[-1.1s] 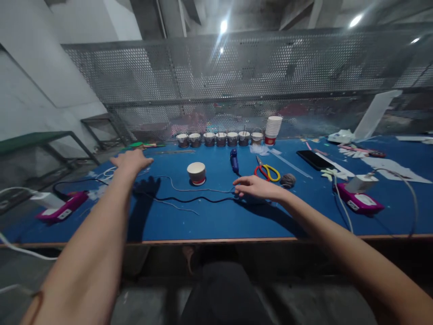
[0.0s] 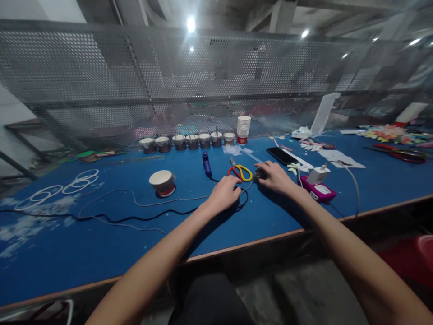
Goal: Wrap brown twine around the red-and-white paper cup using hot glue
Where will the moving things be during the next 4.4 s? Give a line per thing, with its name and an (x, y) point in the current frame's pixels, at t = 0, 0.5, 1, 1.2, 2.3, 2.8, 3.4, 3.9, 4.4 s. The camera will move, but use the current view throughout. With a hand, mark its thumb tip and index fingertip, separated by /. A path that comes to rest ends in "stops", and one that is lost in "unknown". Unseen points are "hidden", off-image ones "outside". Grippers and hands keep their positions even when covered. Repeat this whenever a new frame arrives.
ball of brown twine: (260, 174) (251, 186) (242, 189) (253, 187) (260, 185) (252, 188) (252, 188) (247, 192) (260, 200)
length of brown twine: (137, 202) (137, 203) (133, 207) (135, 205) (151, 195) (108, 196) (112, 194) (75, 235) (75, 235)
left hand: (238, 189)/(244, 185) (232, 189)/(232, 193) (239, 202)/(238, 199) (215, 194)/(216, 196) (152, 195)/(156, 193) (33, 160)/(36, 154) (89, 169)/(90, 159) (172, 191)/(170, 192) (227, 213)/(230, 187)
right hand: (260, 179)/(252, 168) (249, 195)/(241, 182) (240, 198)/(230, 180) (249, 197)/(239, 181) (254, 181)/(255, 177) (245, 179)/(243, 181) (245, 185)/(244, 180) (244, 197)/(238, 185) (259, 207)/(249, 189)

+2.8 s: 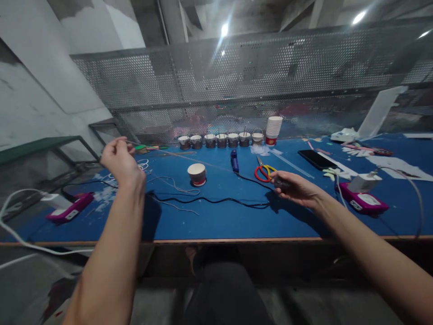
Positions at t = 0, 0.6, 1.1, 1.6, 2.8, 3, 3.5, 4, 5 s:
ball of brown twine: (281, 184) (280, 185) (274, 186) (287, 191) (294, 176) (294, 172) hidden hidden (289, 160)
red and yellow scissors: (264, 172) (264, 172) (264, 172) (264, 172) (264, 172) (264, 172) (261, 171) (271, 174) (303, 185)
length of brown twine: (162, 176) (165, 175) (158, 192) (158, 192) (185, 189) (183, 188) (185, 188) (179, 190) (184, 191)
left hand: (124, 145)/(126, 141) (150, 155)/(151, 148) (207, 178)/(204, 180) (255, 203)/(259, 180) (265, 188)/(265, 191) (263, 183)/(263, 187) (261, 185)/(263, 191) (261, 186)/(264, 192) (260, 180)/(261, 187)
right hand: (274, 175)/(271, 177) (273, 181)/(272, 177) (273, 190)/(267, 180) (289, 197)/(279, 182) (283, 174)/(284, 177) (284, 173)/(286, 175) (256, 167)/(257, 164) unknown

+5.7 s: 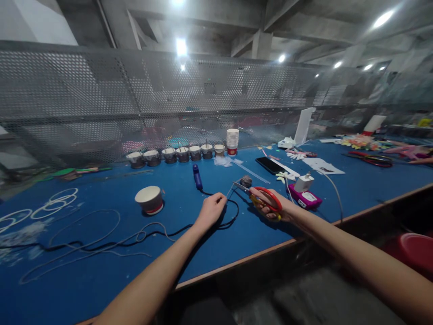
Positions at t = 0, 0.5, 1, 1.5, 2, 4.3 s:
red and yellow scissors: (262, 199) (257, 202) (253, 200) (261, 185) (248, 182) (247, 190)
length of brown twine: (115, 244) (114, 244) (114, 244) (114, 245) (115, 244) outside
left hand: (226, 199)/(226, 206) (228, 197)/(229, 204) (227, 197)/(228, 204) (216, 190)/(218, 194) (212, 187)/(214, 191) outside
right hand: (248, 189)/(254, 200) (247, 188)/(250, 204) (245, 186)/(249, 203) (249, 184)/(254, 183) (246, 182)/(247, 178) (248, 171)/(250, 165)

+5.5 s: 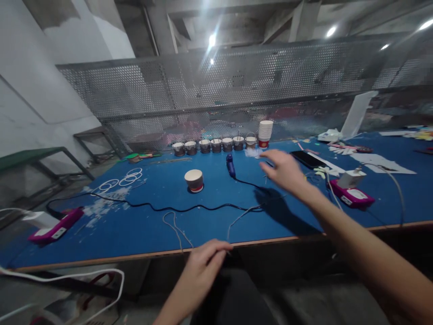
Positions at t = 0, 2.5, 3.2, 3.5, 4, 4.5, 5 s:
length of brown twine: (189, 242) (180, 246) (240, 212) (254, 196) (268, 212) (275, 209) (270, 211)
left hand: (223, 251)/(233, 252) (225, 280)/(236, 284) (201, 248)/(208, 247) (215, 238)/(221, 237) (238, 233)/(245, 232) (236, 233)/(244, 231) (239, 237)/(246, 236)
right hand: (261, 167)/(257, 163) (90, 197)/(111, 199) (277, 170)/(283, 178) unknown

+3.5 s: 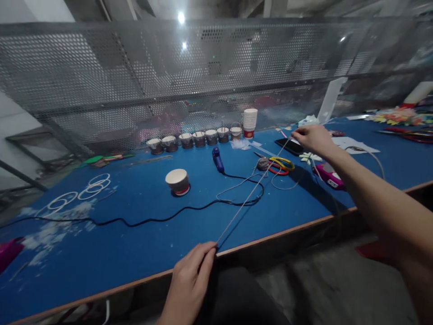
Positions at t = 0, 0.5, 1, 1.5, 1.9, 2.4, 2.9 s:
length of brown twine: (250, 194) (264, 208) (271, 204) (266, 207) (277, 203) (258, 214) (263, 210)
left hand: (212, 251)/(219, 247) (237, 239)/(244, 235) (235, 239)/(243, 235) (238, 244)/(245, 240) (238, 243)/(246, 241) (242, 248)/(248, 243) (243, 248)/(249, 242)

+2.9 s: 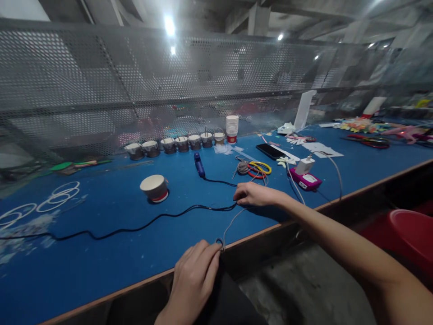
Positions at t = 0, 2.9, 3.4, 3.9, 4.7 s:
length of brown twine: (237, 215) (243, 222) (244, 219) (258, 196) (225, 237)

